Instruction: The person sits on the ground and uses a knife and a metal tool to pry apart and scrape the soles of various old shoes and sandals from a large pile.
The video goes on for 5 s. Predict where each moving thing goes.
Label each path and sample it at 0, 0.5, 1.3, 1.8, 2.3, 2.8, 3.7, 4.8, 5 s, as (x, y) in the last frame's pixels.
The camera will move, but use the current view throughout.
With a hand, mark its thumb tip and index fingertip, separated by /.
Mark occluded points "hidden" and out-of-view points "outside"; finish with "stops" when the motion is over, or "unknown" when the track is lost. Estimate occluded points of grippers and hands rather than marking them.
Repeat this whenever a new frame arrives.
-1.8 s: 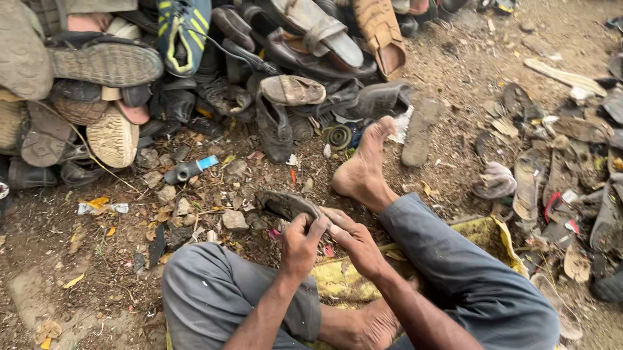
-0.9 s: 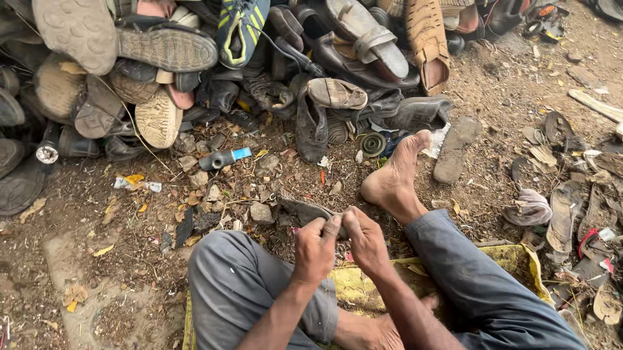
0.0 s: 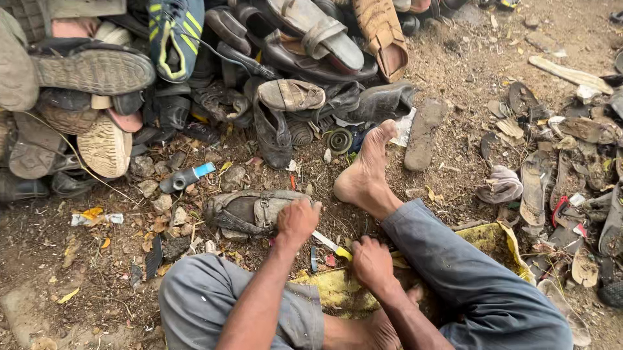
worn dark grey shoe: (253, 212) (254, 209) (252, 215) (253, 205) (254, 203) (281, 211) (282, 215) (275, 217) (275, 216)
yellow-handled knife: (336, 248) (337, 212) (313, 212) (318, 233) (340, 253) (360, 246) (351, 213) (345, 223) (349, 220)
left hand: (319, 204)/(309, 213) (310, 202)/(300, 214) (308, 204)/(300, 217) (306, 194)/(294, 208) (315, 194)/(305, 202) (335, 179)/(334, 190) (330, 187)/(328, 194) (328, 187)/(321, 196) (327, 190)/(319, 202)
right hand: (357, 251)/(358, 249) (345, 229)/(349, 224) (319, 234)/(323, 228) (322, 256)/(325, 240) (344, 262)/(347, 257) (364, 261)/(365, 249) (357, 224)/(355, 217) (346, 235)/(348, 230) (351, 232)/(353, 224)

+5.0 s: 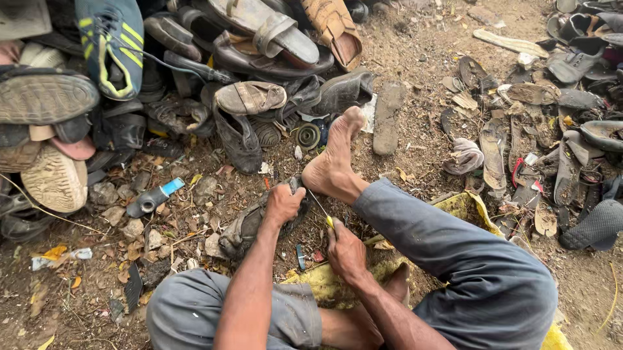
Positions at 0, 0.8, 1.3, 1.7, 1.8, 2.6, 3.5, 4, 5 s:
worn dark grey shoe: (253, 224) (253, 221) (252, 224) (257, 222) (257, 220) (298, 216) (294, 223) (292, 228) (295, 216)
yellow-handled knife: (326, 217) (321, 215) (316, 214) (316, 227) (314, 237) (339, 229) (336, 217) (336, 239) (322, 215)
left hand: (301, 189)/(295, 202) (301, 188)/(296, 198) (298, 190)/(295, 198) (294, 189)/(294, 195) (292, 188)/(293, 194) (312, 184)/(305, 195) (295, 192)/(289, 200) (288, 194)/(288, 200) (303, 198)/(295, 209)
right hand: (330, 228)/(332, 219) (326, 227)/(326, 226) (322, 227)/(323, 220) (327, 239)/(325, 241) (322, 253)/(323, 248) (340, 234)/(342, 231) (341, 228)/(340, 224) (341, 244)/(340, 237) (327, 221)/(328, 222)

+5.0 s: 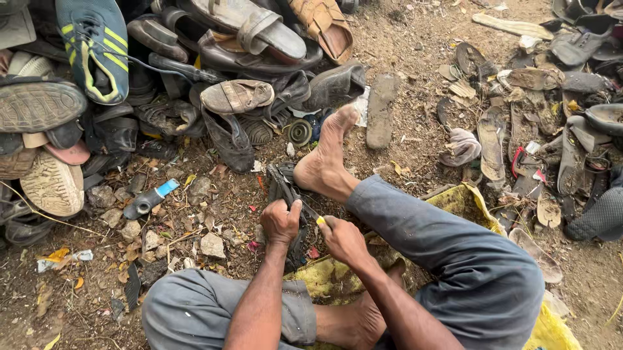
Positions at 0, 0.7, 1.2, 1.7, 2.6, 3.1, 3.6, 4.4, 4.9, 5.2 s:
worn dark grey shoe: (290, 219) (287, 217) (285, 220) (285, 225) (286, 205) (266, 210) (262, 206) (290, 204) (280, 224) (277, 219)
yellow-handled knife: (316, 217) (325, 256) (319, 249) (316, 280) (313, 276) (344, 266) (344, 266) (344, 266) (321, 245) (283, 193)
black ribbed rubber sole: hidden (292, 204) (292, 204) (292, 204) (292, 204) (292, 204) (280, 213) (290, 215) stops
left hand: (297, 200)/(290, 211) (286, 203)/(285, 211) (288, 204)/(292, 206) (273, 197)/(269, 211) (300, 235)/(287, 237) (266, 220)/(264, 233) (253, 221)/(250, 225) (289, 183)/(287, 185) (271, 191)/(269, 189) (267, 194)/(260, 191)
right hand: (322, 223)/(324, 224) (330, 262)/(333, 260) (331, 260)/(331, 254) (321, 290)/(325, 289) (319, 284)/(323, 276) (276, 238)/(288, 254) (277, 247)/(283, 261) (307, 243)/(318, 244) (334, 249)/(337, 248) (296, 195)/(298, 188)

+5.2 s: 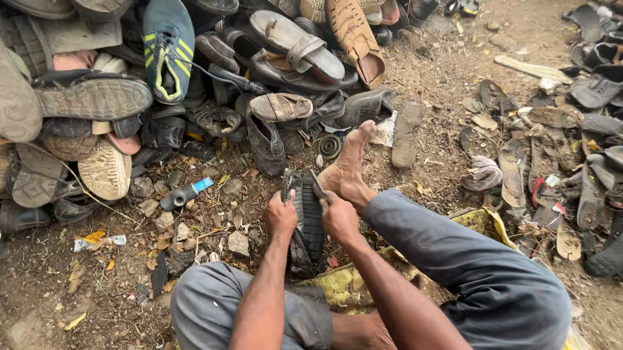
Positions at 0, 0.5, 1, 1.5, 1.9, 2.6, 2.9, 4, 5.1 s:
worn dark grey shoe: (296, 224) (294, 224) (292, 222) (291, 225) (303, 227) (310, 233) (295, 240) (306, 315) (298, 339)
yellow-handled knife: (319, 190) (311, 197) (321, 209) (315, 223) (334, 195) (309, 168) (332, 207) (287, 258) (300, 276)
left hand: (290, 199)/(283, 195) (286, 196)/(281, 201) (281, 201)/(277, 203) (280, 206)/(277, 210) (292, 182)/(294, 171) (312, 213)/(295, 196) (298, 244)/(272, 231) (304, 349)/outside outside
right hand: (321, 200)/(322, 194) (318, 213)/(320, 215) (330, 222)/(325, 228) (326, 243)/(322, 237) (336, 212)/(334, 202) (317, 195)/(310, 182) (342, 230)/(329, 213) (322, 263)/(306, 252) (345, 290)/(324, 270)

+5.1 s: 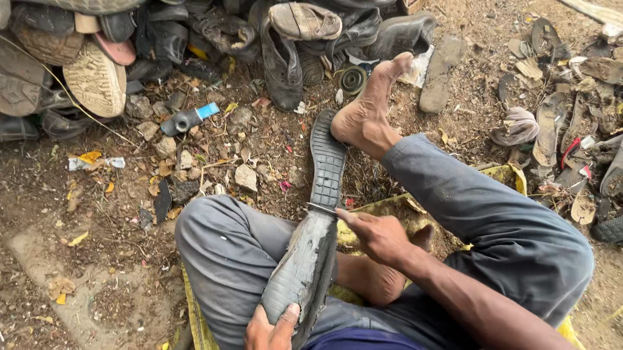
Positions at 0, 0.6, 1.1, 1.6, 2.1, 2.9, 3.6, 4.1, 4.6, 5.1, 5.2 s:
worn dark grey shoe: (304, 272) (296, 278) (301, 308) (340, 181) hidden hidden hidden hidden hidden hidden hidden
yellow-handled knife: (326, 209) (356, 229) (347, 252) (369, 177) (620, 152) (367, 167) (356, 173) (361, 166) (364, 162) (385, 159) (381, 160)
small beige strapped shoe: (305, 21) (305, 21) (305, 21) (305, 21) (305, 21) (305, 21) (311, 35) (313, 165) (312, 171) (315, 154) (300, 149)
left hand: (290, 310)/(276, 297) (279, 324)/(281, 314) (272, 324)/(270, 316) (342, 211)/(339, 221) (334, 176)/(305, 157) (109, 172)/(99, 166) (301, 64)/(288, 40) (305, 183)/(305, 160) (297, 186)/(317, 149) (315, 154)/(315, 163) (306, 150)/(307, 163)
right hand: (357, 232)/(339, 211) (381, 249)/(363, 225) (376, 251)/(358, 236) (355, 205)/(367, 178) (396, 149)/(401, 146) (366, 183)/(365, 182) (359, 183)/(360, 179) (363, 182)/(362, 178) (366, 177)/(367, 174) (383, 175)/(380, 175) (380, 177)/(379, 174)

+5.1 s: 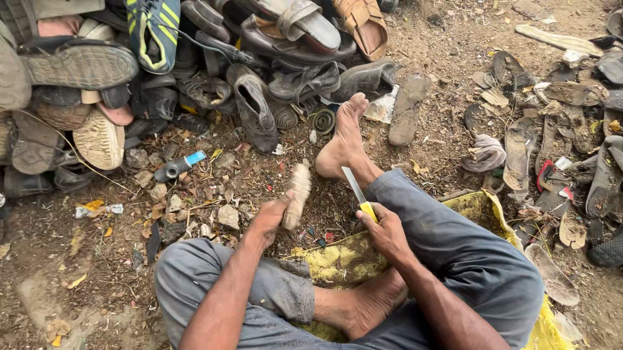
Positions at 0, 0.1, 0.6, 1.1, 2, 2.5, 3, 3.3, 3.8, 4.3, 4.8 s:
yellow-handled knife: (361, 197) (358, 198) (349, 206) (325, 205) (316, 203) (311, 206) (312, 225) (313, 207) (322, 212) (325, 215) (316, 234)
small beige strapped shoe: (297, 195) (283, 191) (300, 179) (300, 174) (299, 181) (299, 181) (300, 183) (304, 181) (312, 186) (310, 189) (311, 193)
left hand: (293, 196)/(297, 203) (285, 193)/(290, 204) (298, 194)/(294, 196) (298, 193)/(297, 197) (302, 193)/(299, 191) (298, 191)/(294, 192) (295, 192)/(297, 194) (306, 195)/(308, 194) (313, 196)/(316, 196) stops
right hand: (360, 214)/(359, 213) (357, 215)/(357, 212) (349, 222)/(350, 219) (334, 222)/(334, 220) (322, 212)/(327, 215) (320, 222)/(322, 218) (316, 230)/(317, 232) (314, 213)/(315, 219) (321, 223)/(319, 231) (324, 225)/(325, 231) (314, 241)/(318, 238)

